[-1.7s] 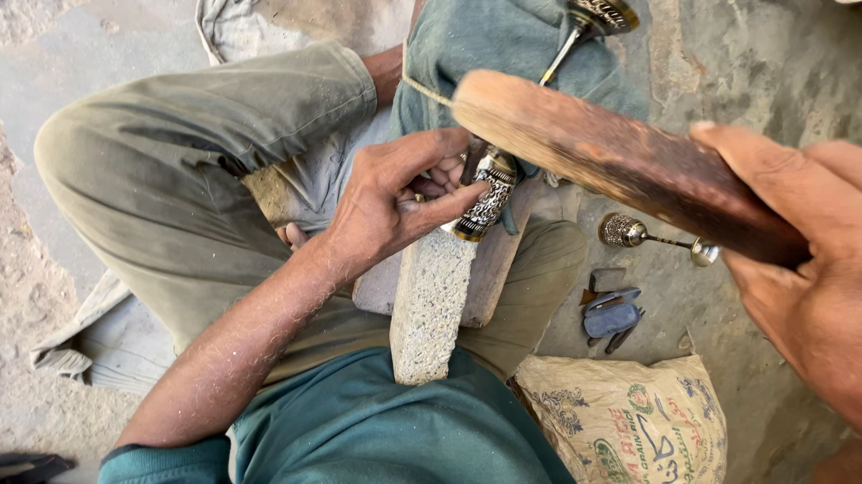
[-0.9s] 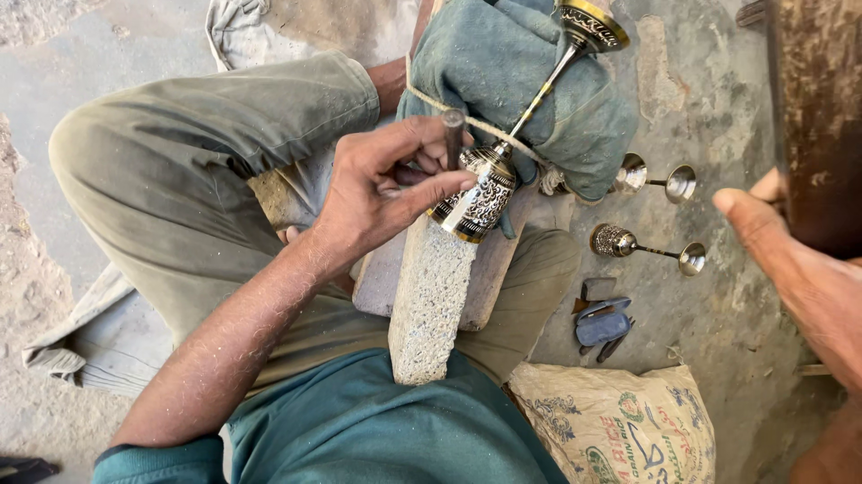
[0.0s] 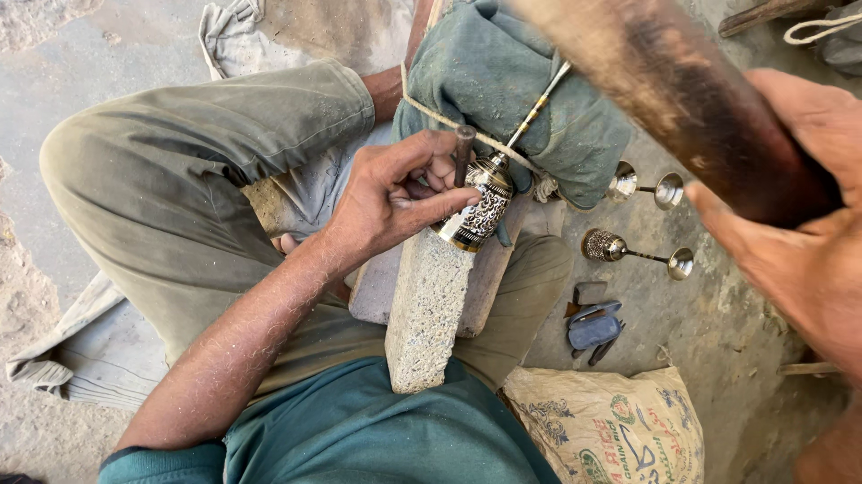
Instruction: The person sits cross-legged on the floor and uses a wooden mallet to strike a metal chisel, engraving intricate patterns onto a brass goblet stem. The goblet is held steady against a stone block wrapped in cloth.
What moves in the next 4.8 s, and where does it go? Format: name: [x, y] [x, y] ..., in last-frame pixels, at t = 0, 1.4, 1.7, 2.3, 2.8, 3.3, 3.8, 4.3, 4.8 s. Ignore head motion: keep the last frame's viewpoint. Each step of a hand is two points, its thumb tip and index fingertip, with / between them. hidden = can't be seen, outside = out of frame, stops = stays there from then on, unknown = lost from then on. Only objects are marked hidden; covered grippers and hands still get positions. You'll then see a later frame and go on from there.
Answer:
wooden mallet: [673, 94] [622, 163] [621, 151] [828, 89] [721, 249] [615, 341] [657, 416] [587, 357] [503, 225]
metal chisel: [462, 155] [468, 162] [463, 161] [453, 156] [532, 223] [537, 248] [533, 262] [435, 142] [428, 172]
engraved brass goblet: [494, 167] [494, 167] [494, 167] [494, 167] [514, 135] [518, 135] [523, 136] [490, 164] [495, 169]
left hand: [471, 201]/[464, 145] [469, 201]/[471, 149] [470, 203]/[465, 152] [466, 197]/[451, 164] [507, 245]/[561, 209] [500, 255]/[566, 237] [518, 252]/[559, 261] [433, 177]/[444, 135] [423, 216]/[420, 174]
right hand: [690, 176]/[694, 107] [692, 196]/[685, 134] [694, 194]/[692, 140] [702, 182]/[719, 105] [596, 318]/[625, 285] [544, 354]/[574, 344] [576, 356]/[605, 363] [505, 314]/[523, 307] [451, 269]/[465, 243]

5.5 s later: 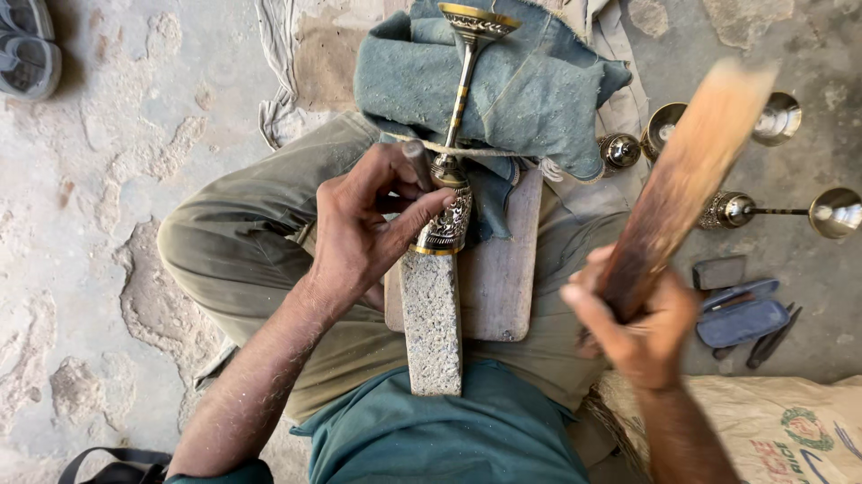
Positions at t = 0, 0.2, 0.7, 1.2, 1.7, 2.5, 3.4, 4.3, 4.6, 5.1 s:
wooden mallet: [673, 195] [699, 165] [583, 130] [559, 162] [563, 180] [592, 155] [681, 157] [672, 198] [601, 233] [639, 205]
metal chisel: [420, 167] [408, 174] [423, 175] [427, 178] [428, 182] [442, 175] [441, 165] [505, 190] [501, 192] [494, 186]
left hand: [446, 200]/[414, 181] [442, 202]/[408, 182] [446, 200]/[423, 154] [444, 201]/[429, 154] [442, 199]/[430, 160] [448, 198]/[442, 160] [459, 196]/[444, 168] [487, 217]/[520, 172] [481, 221]/[499, 179] [480, 217]/[498, 172]
right hand: [579, 289]/[600, 271] [620, 278]/[656, 222] [675, 208]/[688, 111] [677, 247]/[650, 137] [653, 232]/[649, 137] [683, 248]/[670, 158] [631, 236]/[661, 203] [615, 281]/[655, 222] [614, 289]/[653, 224] [632, 276]/[685, 210]

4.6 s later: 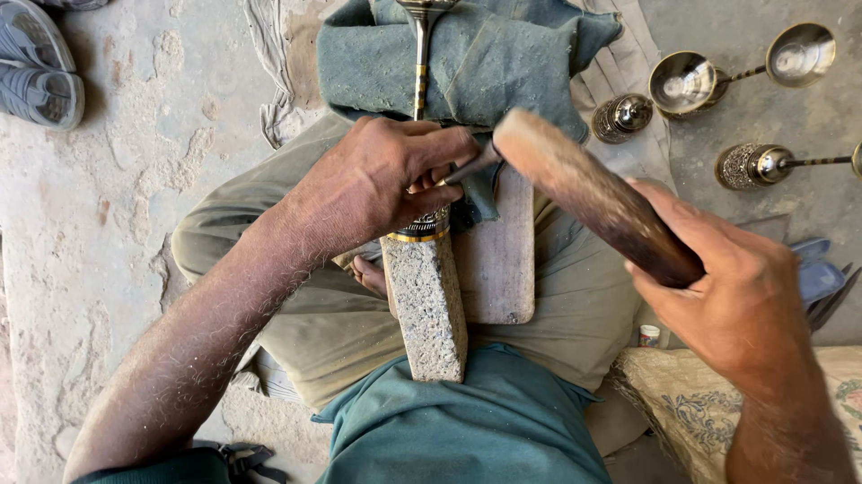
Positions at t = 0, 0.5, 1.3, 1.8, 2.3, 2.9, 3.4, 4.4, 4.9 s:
wooden mallet: [597, 198] [628, 160] [590, 191] [612, 160] [675, 141] [656, 151] [748, 211] [514, 162] [508, 176]
metal chisel: [471, 168] [463, 163] [464, 163] [465, 164] [473, 162] [476, 162] [396, 159] [357, 223] [367, 198]
engraved brass goblet: [420, 110] [420, 110] [420, 110] [420, 110] [420, 110] [420, 110] [420, 110] [397, 164] [391, 167]
left hand: [456, 201]/[466, 155] [453, 197]/[465, 147] [451, 193]/[466, 143] [457, 190]/[476, 138] [459, 192]/[480, 141] [457, 190]/[482, 139] [399, 200]/[383, 182] [373, 240]/[357, 205] [378, 232]/[366, 191]
right hand: [621, 259]/[653, 180] [632, 243]/[681, 159] [624, 255]/[651, 174] [617, 246]/[658, 157] [622, 248]/[658, 170] [632, 238]/[667, 182] [610, 266]/[652, 240] [475, 260]/[474, 205] [470, 271]/[468, 231]

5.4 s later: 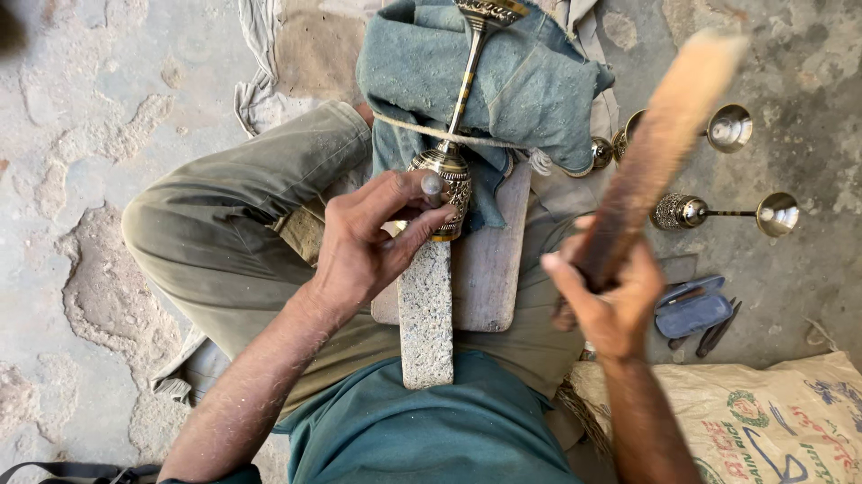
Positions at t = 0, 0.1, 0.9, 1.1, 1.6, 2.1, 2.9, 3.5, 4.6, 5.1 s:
wooden mallet: [646, 175] [722, 200] [566, 209] [553, 205] [540, 192] [556, 169] [660, 210] [592, 240] [554, 174] [570, 137]
metal chisel: [430, 190] [427, 188] [423, 201] [423, 202] [426, 194] [429, 187] [495, 196] [492, 192] [429, 189] [436, 183]
left hand: [445, 219]/[433, 184] [446, 216]/[430, 182] [446, 210]/[429, 172] [446, 207]/[430, 179] [443, 204]/[430, 176] [442, 204]/[433, 167] [477, 225]/[500, 182] [477, 223]/[496, 183] [448, 210]/[428, 171] [447, 208]/[435, 170]
right hand: [556, 256]/[582, 233] [593, 275]/[631, 252] [687, 258]/[676, 182] [673, 243]/[666, 190] [666, 241]/[662, 177] [652, 227]/[663, 170] [553, 258]/[577, 249] [586, 305]/[616, 290] [689, 236]/[678, 165] [657, 226]/[670, 161]

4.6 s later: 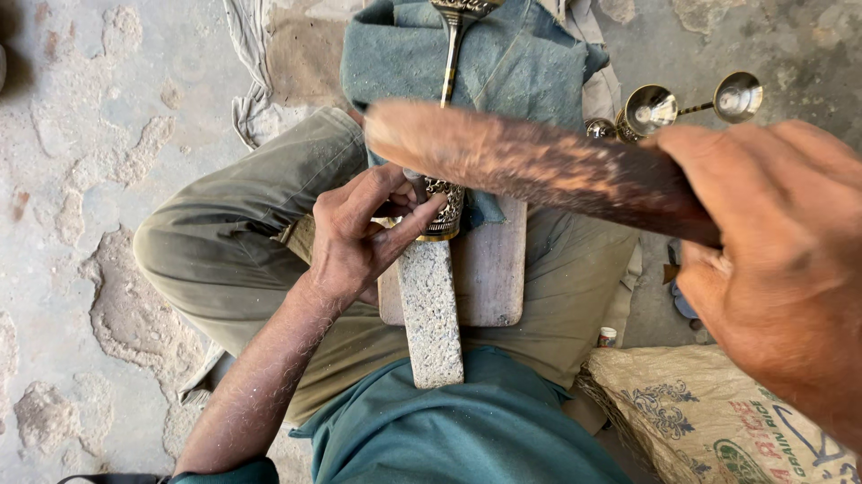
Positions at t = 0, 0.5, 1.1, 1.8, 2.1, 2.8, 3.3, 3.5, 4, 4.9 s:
wooden mallet: [545, 164] [560, 123] [558, 156] [723, 111] [596, 166] [606, 165] [597, 166] [598, 170] [650, 120] [707, 104]
metal chisel: [416, 186] [422, 179] [429, 182] [433, 166] [446, 171] [449, 168] [445, 174] [447, 175] [446, 175] [453, 164]
left hand: [437, 206]/[413, 167] [437, 204]/[421, 166] [442, 203]/[432, 163] [442, 207]/[436, 150] [445, 211]/[443, 158] [444, 209]/[445, 151] [447, 205]/[448, 151] [444, 208]/[450, 158] [446, 206]/[450, 159] [450, 207]/[458, 145]
right hand: [693, 224]/[678, 149] [658, 215]/[670, 145] [681, 225]/[675, 149] [702, 226]/[721, 168] [704, 226]/[698, 157] [701, 240]/[704, 185] [699, 234]/[697, 178] [695, 228]/[699, 178] [675, 213]/[696, 158] [709, 204]/[731, 171]

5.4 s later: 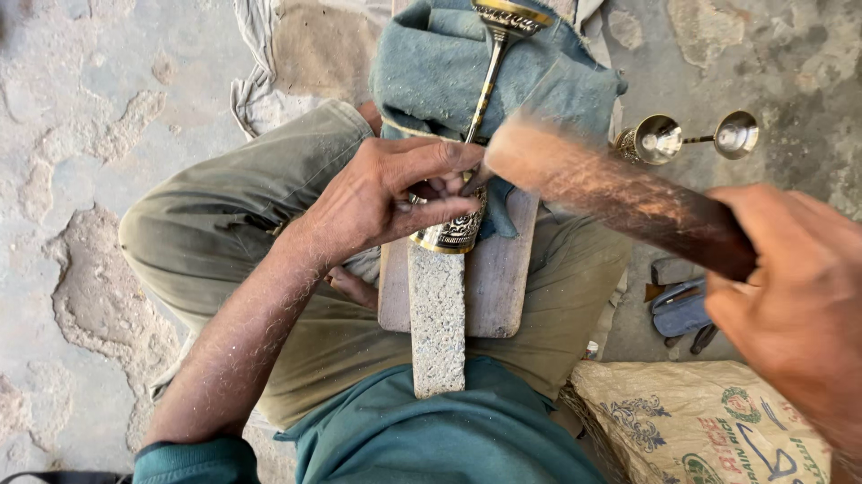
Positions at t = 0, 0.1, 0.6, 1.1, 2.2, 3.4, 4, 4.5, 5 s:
wooden mallet: [620, 195] [676, 146] [781, 135] [635, 204] [687, 208] [809, 174] [656, 224] [720, 192] [650, 109]
metal chisel: [475, 181] [479, 178] [483, 181] [471, 193] [501, 184] [499, 183] [494, 186] [443, 171] [392, 175]
left hand: [471, 214]/[487, 154] [471, 216]/[486, 158] [469, 219]/[486, 158] [465, 221]/[486, 160] [479, 218]/[512, 164] [481, 221]/[513, 166] [477, 219]/[506, 170] [443, 208]/[445, 153] [423, 196]/[389, 193]
right hand: [691, 245]/[690, 212] [693, 238]/[726, 196] [702, 236]/[726, 202] [722, 248]/[717, 220] [648, 298]/[679, 260] [700, 259]/[720, 247] [693, 305]/[728, 274] [664, 270]/[691, 241] [651, 225]/[665, 137]

